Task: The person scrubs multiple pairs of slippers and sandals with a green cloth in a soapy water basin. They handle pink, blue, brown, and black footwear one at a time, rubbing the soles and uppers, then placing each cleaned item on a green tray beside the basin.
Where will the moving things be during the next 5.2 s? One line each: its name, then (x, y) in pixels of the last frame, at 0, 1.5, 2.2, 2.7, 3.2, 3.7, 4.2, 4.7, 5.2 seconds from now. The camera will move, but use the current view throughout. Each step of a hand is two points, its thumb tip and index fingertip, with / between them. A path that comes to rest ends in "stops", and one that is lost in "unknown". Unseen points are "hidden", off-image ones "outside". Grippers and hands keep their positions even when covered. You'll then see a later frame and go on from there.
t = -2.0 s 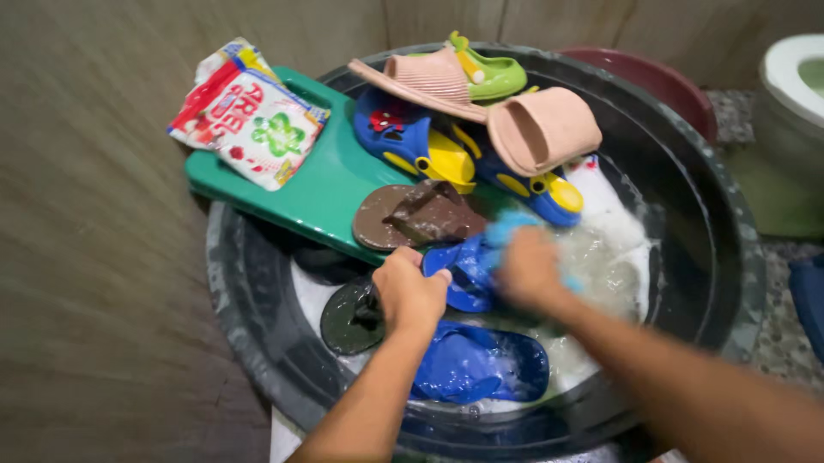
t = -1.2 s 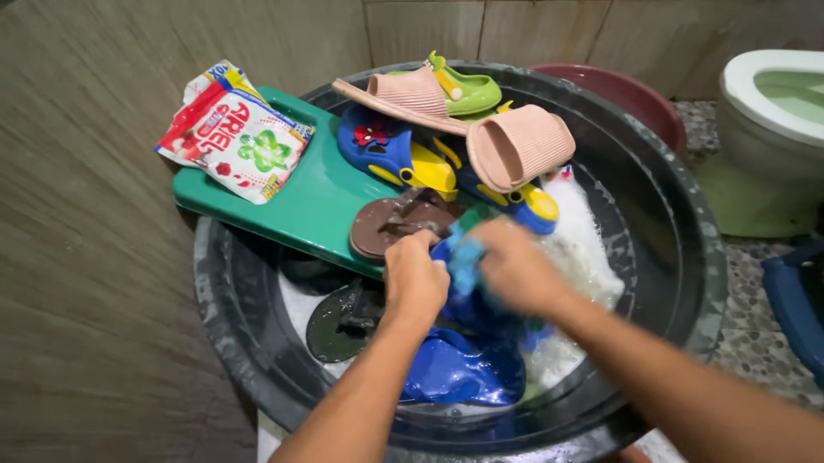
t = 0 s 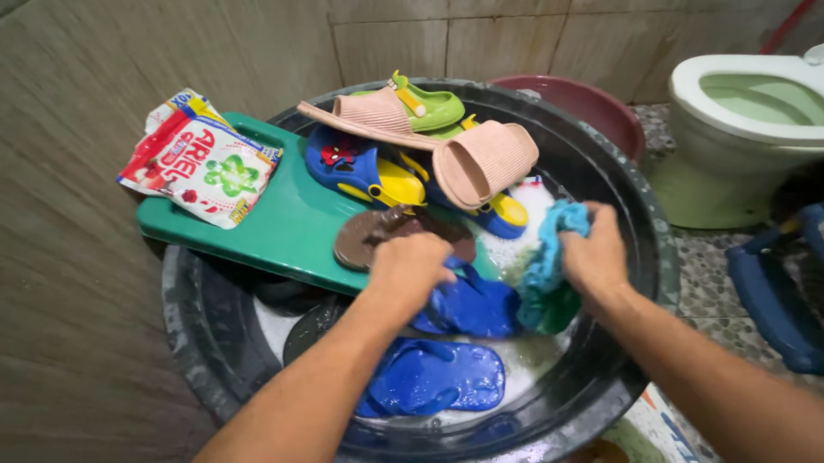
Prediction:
blue and green cloth: (551, 268) (514, 343) (521, 299) (497, 249) (486, 248) (468, 324) (487, 360) (391, 266) (415, 248)
black flip-flop with gray edge: (319, 334) (351, 332) (426, 227) (449, 255) (431, 267) (411, 277) (386, 320) (446, 278) (428, 292)
left hand: (452, 279)/(438, 261) (353, 321)/(324, 315) (416, 233)/(389, 225) (431, 278)/(421, 245) (419, 286)/(384, 256) (369, 296)/(356, 277) (346, 319)/(342, 296) (398, 292)/(395, 285) (416, 300)/(407, 287)
right hand: (567, 231)/(582, 208) (482, 332)/(469, 316) (515, 265)/(511, 251) (481, 240)/(484, 232) (498, 251)/(500, 241) (485, 353)/(466, 330) (444, 394)/(435, 383) (418, 272)/(407, 249) (442, 259)/(430, 236)

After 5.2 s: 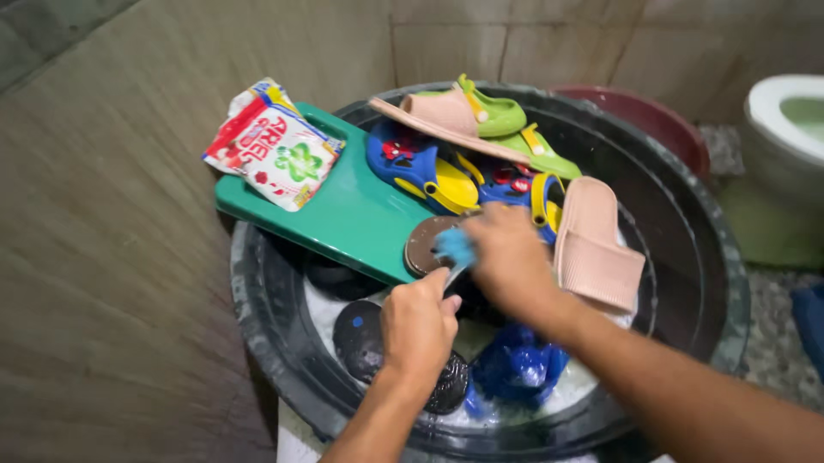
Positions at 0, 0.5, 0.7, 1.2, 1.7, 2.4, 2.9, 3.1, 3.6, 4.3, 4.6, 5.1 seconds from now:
blue and green cloth: (455, 248) (464, 250) (549, 287) (550, 277) (480, 396) (479, 271) (529, 265) (484, 274) (552, 368) (509, 409) stops
black flip-flop with gray edge: (474, 286) (480, 287) (496, 282) (486, 262) (495, 246) (497, 285) (516, 284) (498, 304) (514, 308) (496, 320) (507, 367) (507, 367)
black clog: hidden hidden hidden hidden hidden hidden hidden hidden hidden hidden (353, 286) (365, 305)
green plastic washboard: (363, 206) (363, 206) (363, 206) (363, 206) (363, 206) (363, 206) (363, 206) (363, 206) (363, 206) (363, 206) (333, 225) (332, 223)
left hand: (453, 299)/(445, 285) (463, 300)/(455, 288) (461, 288)/(444, 256) (479, 296)/(454, 249) (467, 262)/(450, 241) (468, 286)/(476, 273) (473, 288)/(470, 265) (470, 289)/(471, 269) (363, 273)/(342, 264) (340, 264)/(344, 250) (312, 262)/(325, 232) (407, 376)/(380, 330)
right hand: (480, 260)/(470, 238) (472, 256)/(469, 250) (557, 236)/(555, 222) (552, 245)/(553, 236) (483, 400)/(476, 386) (502, 268)/(486, 243) (523, 255)/(510, 247) (510, 271)/(498, 259) (563, 325)/(561, 325) (498, 305)/(505, 288) (392, 308)/(418, 247) (409, 291)/(433, 254)

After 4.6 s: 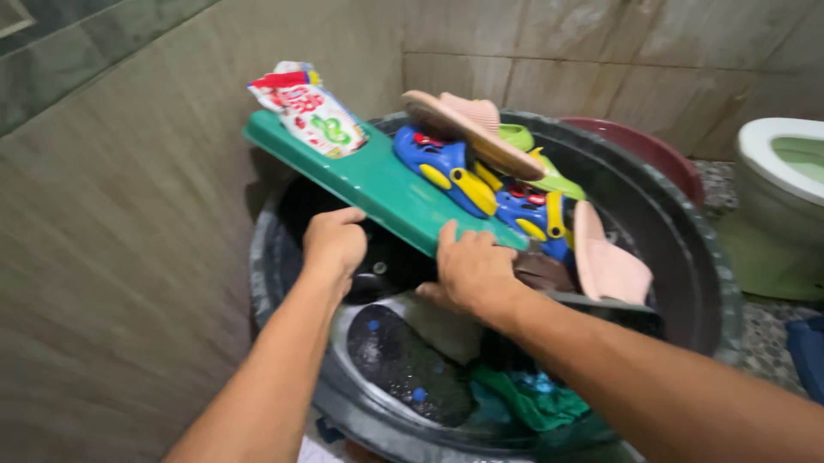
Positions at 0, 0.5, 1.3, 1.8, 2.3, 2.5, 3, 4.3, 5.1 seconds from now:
blue and green cloth: (530, 399) (530, 399) (530, 399) (530, 399) (530, 399) (530, 399) (530, 399) (575, 279) (568, 288)
black flip-flop with gray edge: (573, 322) (573, 322) (573, 322) (573, 322) (565, 321) (574, 322) (647, 229) stops
black clog: (386, 264) (390, 289) (443, 318) (397, 317) (399, 275) (407, 249) (436, 241) (510, 248) (506, 233)
green plastic washboard: (386, 190) (386, 189) (388, 191) (393, 186) (410, 179) stops
left hand: (351, 236)/(363, 211) (430, 359)/(403, 316) (400, 312)/(395, 318) (380, 287)/(350, 325) (356, 212)/(322, 253) (347, 192)/(330, 216) (353, 255)/(364, 215) (453, 295)/(445, 221) (458, 267)/(434, 212)
right hand: (425, 285)/(453, 229) (441, 271)/(465, 238) (446, 273)/(467, 236) (434, 262)/(466, 238) (550, 349)/(523, 291) (582, 332)/(560, 299) (578, 340)/(577, 323) (566, 206)/(565, 195) (551, 202)/(544, 189)

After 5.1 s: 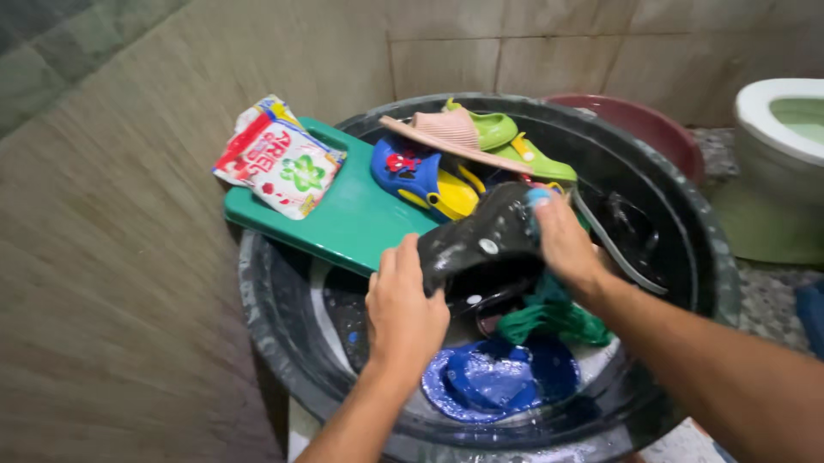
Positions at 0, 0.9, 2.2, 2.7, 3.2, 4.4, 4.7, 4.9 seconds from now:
blue and green cloth: (551, 296) (486, 240) (487, 249) (446, 293) (400, 283) (520, 271) (477, 174) (439, 201)
black clog: (479, 251) (446, 298) (434, 255) (389, 305) (369, 325) (384, 304) (393, 239) (392, 238)
left hand: (434, 288)/(405, 235) (430, 272)/(426, 261) (416, 266)/(395, 229) (378, 255)/(345, 219) (380, 335)/(339, 282) (375, 311)/(358, 234) (425, 255)/(408, 195) (439, 261)/(415, 206)
right hand: (531, 206)/(524, 191) (455, 235)/(464, 177) (485, 225)/(483, 207) (442, 265)/(425, 252) (392, 278)/(395, 265) (523, 259)/(515, 239) (458, 179)/(459, 154) (454, 213)/(447, 192)

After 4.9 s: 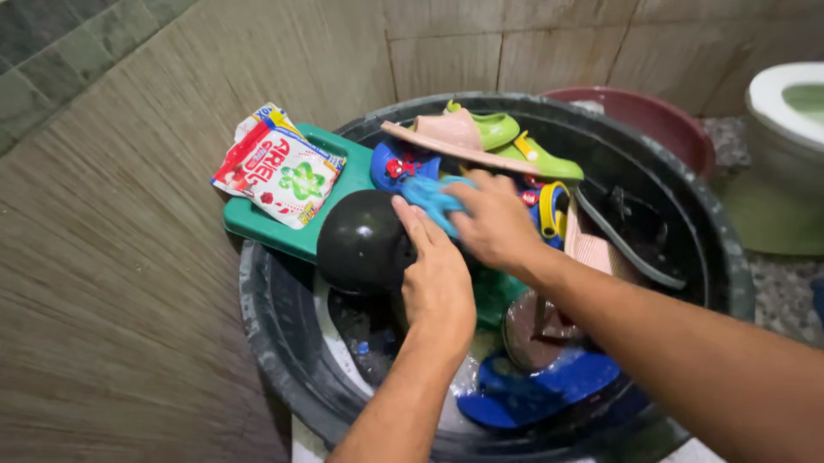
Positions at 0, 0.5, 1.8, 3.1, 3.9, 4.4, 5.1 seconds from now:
blue and green cloth: (440, 203) (478, 249) (509, 288) (530, 278) (460, 190) (487, 114) (552, 116)
black clog: (393, 242) (395, 244) (402, 243) (434, 248) (483, 307) (461, 211) (516, 221)
left hand: (441, 265)/(416, 209) (442, 262)/(401, 220) (378, 291)/(412, 208) (433, 291)/(446, 262) (454, 207)/(457, 214) (409, 150)/(422, 174) (480, 178)/(474, 200)
right hand: (455, 215)/(448, 194) (488, 238)/(499, 183) (472, 271)/(430, 258) (550, 292)/(539, 248) (477, 195)/(468, 189) (527, 156)/(523, 153) (579, 129)/(576, 129)

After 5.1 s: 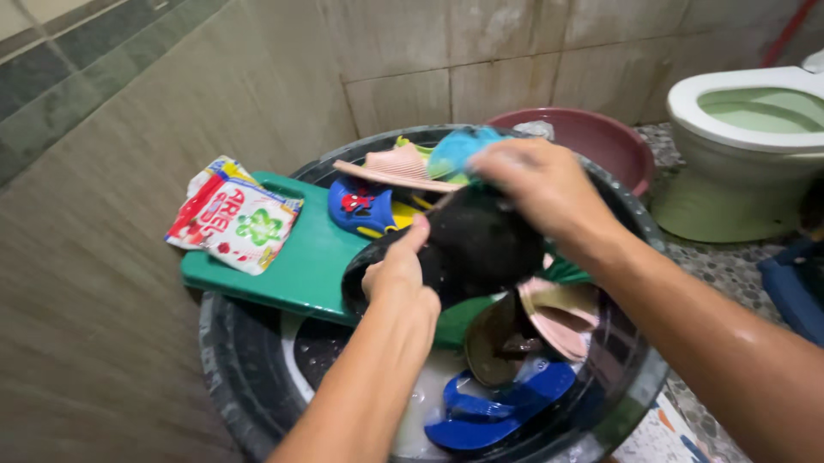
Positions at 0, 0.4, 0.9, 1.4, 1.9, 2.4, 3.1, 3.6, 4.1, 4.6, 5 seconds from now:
blue and green cloth: (466, 154) (486, 232) (481, 295) (395, 152) (493, 269) (422, 208) (507, 304) (517, 267) (459, 289) (430, 272) (443, 270)
black clog: (457, 251) (438, 189) (395, 245) (384, 252) (402, 255) (450, 331) (460, 229) (454, 242) stops
left hand: (417, 214)/(417, 234) (408, 187)/(431, 189) (369, 255)/(385, 251) (384, 278)/(414, 254) (365, 239)/(386, 236) (410, 235)/(406, 252) (385, 223)/(402, 231) (318, 329)/(306, 329) (360, 331)/(359, 333) (336, 289)/(338, 268) (309, 296)/(307, 281)
right hand: (491, 165)/(490, 164) (476, 271)/(482, 248) (501, 330)/(479, 307) (407, 172)/(416, 150) (484, 245)/(469, 242) (435, 224)/(417, 211) (520, 232)/(506, 235) (515, 253)/(526, 244) (457, 314)/(472, 273) (381, 335)/(380, 268) (379, 308)/(392, 255)

